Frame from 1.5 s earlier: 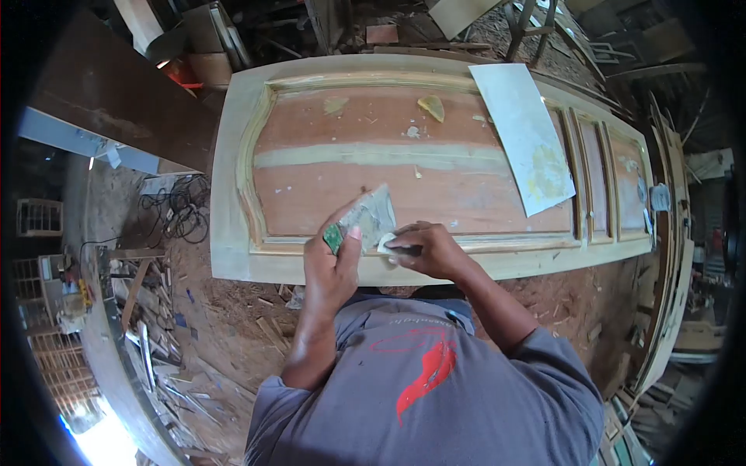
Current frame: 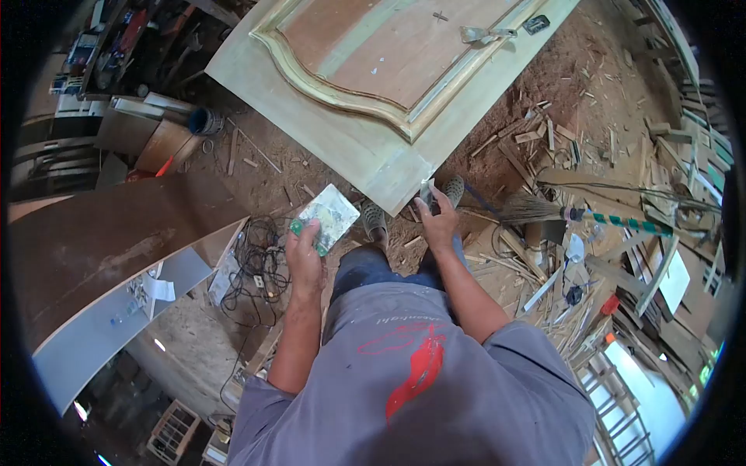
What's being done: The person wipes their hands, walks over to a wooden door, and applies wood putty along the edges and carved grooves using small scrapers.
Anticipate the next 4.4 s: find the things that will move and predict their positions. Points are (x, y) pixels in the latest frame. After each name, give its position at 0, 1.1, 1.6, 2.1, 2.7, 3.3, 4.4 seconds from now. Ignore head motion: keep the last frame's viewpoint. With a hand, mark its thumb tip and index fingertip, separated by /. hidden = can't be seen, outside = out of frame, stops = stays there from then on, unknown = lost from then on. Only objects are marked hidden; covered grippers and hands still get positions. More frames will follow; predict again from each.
wide green-handled putty scraper: (326, 218) (315, 217) (327, 214) (336, 213) (332, 215) (325, 215) (352, 225)
narrow dark-handled putty scraper: (428, 196) (414, 206) (439, 198) (442, 210) (418, 206) (439, 209) (429, 202)
left hand: (314, 222)/(317, 208) (301, 222)/(309, 208) (313, 216)/(320, 201) (321, 215)/(325, 201) (319, 218)/(327, 201) (310, 217)/(318, 201) (336, 226)/(342, 210)
right hand: (418, 202)/(430, 187) (404, 213)/(416, 202) (432, 206)/(436, 189) (434, 217)/(443, 206) (410, 213)/(421, 202) (432, 223)/(436, 206) (421, 213)/(432, 200)

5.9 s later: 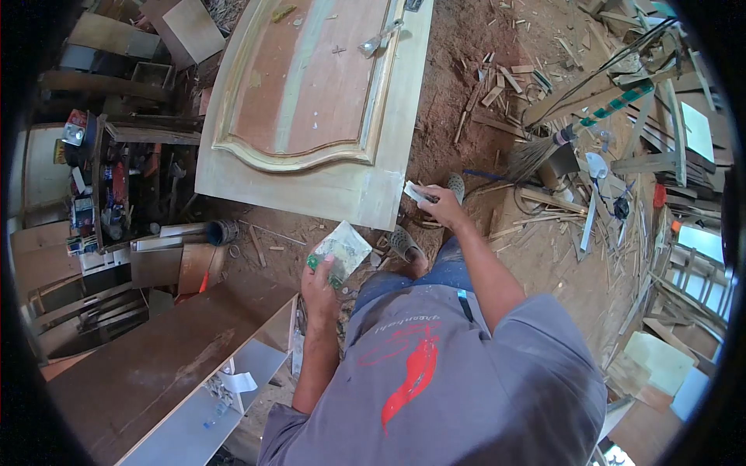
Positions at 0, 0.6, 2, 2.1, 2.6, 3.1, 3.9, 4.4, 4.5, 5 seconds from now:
wide green-handled putty scraper: (340, 252) (344, 251) (321, 265) (319, 264) (338, 251) (337, 254) (324, 261) (328, 260) (329, 260) (334, 258)
narrow dark-handled putty scraper: (418, 193) (407, 199) (403, 162) (409, 165) (411, 200) (407, 203) (400, 202) (397, 197) (392, 211) (426, 189)
left hand: (329, 258)/(328, 242) (330, 257)/(333, 243) (311, 275)/(312, 260) (310, 273)/(310, 258) (325, 259)/(327, 244) (325, 263)/(325, 248) (313, 269)/(316, 253) (318, 268)/(319, 252) stops
right hand: (420, 205)/(414, 187) (406, 212)/(408, 191) (410, 167)/(405, 161) (415, 176)/(404, 158) (407, 213)/(408, 188) (403, 215)/(406, 202) (408, 216)/(396, 198) (405, 211)/(393, 197) (399, 223)/(385, 211) (426, 193)/(425, 182)

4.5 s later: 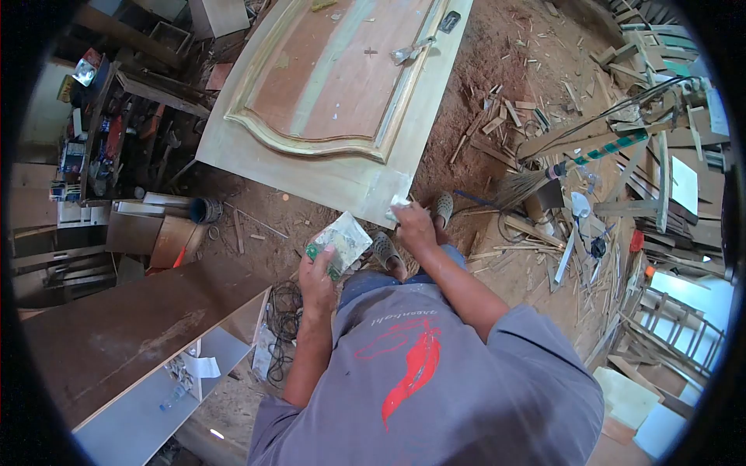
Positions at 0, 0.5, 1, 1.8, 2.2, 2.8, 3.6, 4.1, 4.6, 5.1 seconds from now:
wide green-handled putty scraper: (340, 241) (344, 241) (354, 240) (352, 243) (348, 242) (343, 240) (342, 239) (355, 230) (438, 148) (524, 56)
narrow dark-handled putty scraper: (399, 209) (431, 195) (416, 224) (417, 210) (416, 208) (398, 207) (429, 205) (417, 219) (491, 132) (554, 62)
left hand: (330, 248)/(332, 231) (331, 248)/(333, 232) (342, 244)/(343, 229) (340, 248)/(342, 232) (335, 247)/(338, 231) (330, 244)/(334, 229) (331, 244)/(333, 229) (344, 235)/(346, 220) (426, 147)/(432, 140) (520, 51)/(517, 51)
right hand: (404, 222)/(393, 208) (431, 199)/(431, 188) (416, 230)/(412, 221) (418, 228)/(419, 210) (415, 224)/(410, 209) (399, 224)/(391, 209) (436, 213)/(435, 206) (421, 225)/(421, 220) (499, 156)/(495, 132) (566, 86)/(557, 58)

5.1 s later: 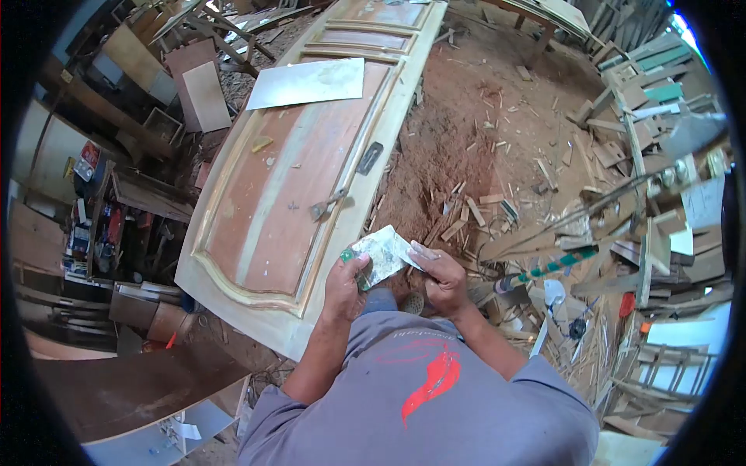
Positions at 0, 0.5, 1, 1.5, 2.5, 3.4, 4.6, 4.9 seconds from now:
wide green-handled putty scraper: (377, 254) (406, 129) (408, 57) (420, 28) (391, 15) (422, 66) (402, 67) (406, 65)
narrow dark-handled putty scraper: (411, 254) (458, 115) (441, 81) (448, 29) (397, 4) (400, 44) stops
left hand: (364, 256)/(376, 242) (392, 120)/(407, 119) (398, 51)/(408, 53) (421, 32)/(412, 27) (395, 19)/(389, 10) (424, 66)/(418, 69) (403, 67)/(398, 70) (408, 65)/(402, 68)
right hand: (430, 275)/(411, 253) (463, 112)/(459, 120) (442, 78)/(444, 81) (451, 28)/(447, 30) (400, 1)/(395, 5) (408, 41)/(398, 43) stops

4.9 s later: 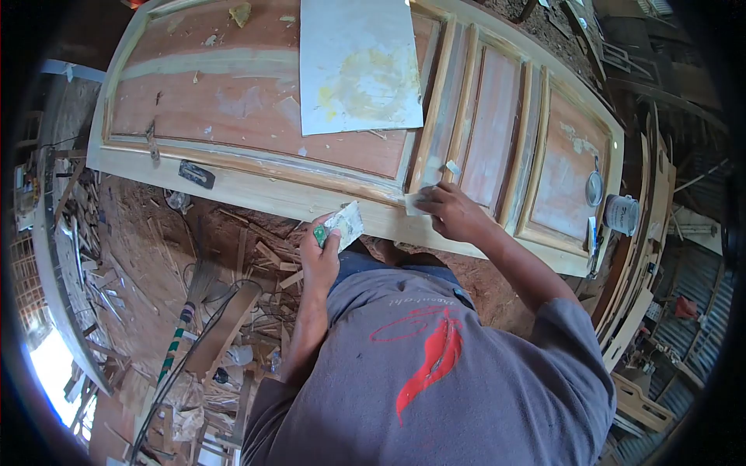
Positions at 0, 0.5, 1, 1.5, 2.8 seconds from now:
wide green-handled putty scraper: (340, 225) (350, 239) (350, 242) (362, 239) (368, 227)
narrow dark-handled putty scraper: (418, 204) (426, 205) (437, 200) (430, 205) (455, 234)
left hand: (336, 231)/(335, 216) (345, 245)/(343, 232) (345, 249)/(343, 234) (355, 244)/(353, 230) (362, 230)/(362, 216)
right hand: (438, 218)/(419, 205) (447, 214)/(430, 202) (453, 218)/(440, 201) (434, 223)/(433, 203) (457, 240)/(457, 234)

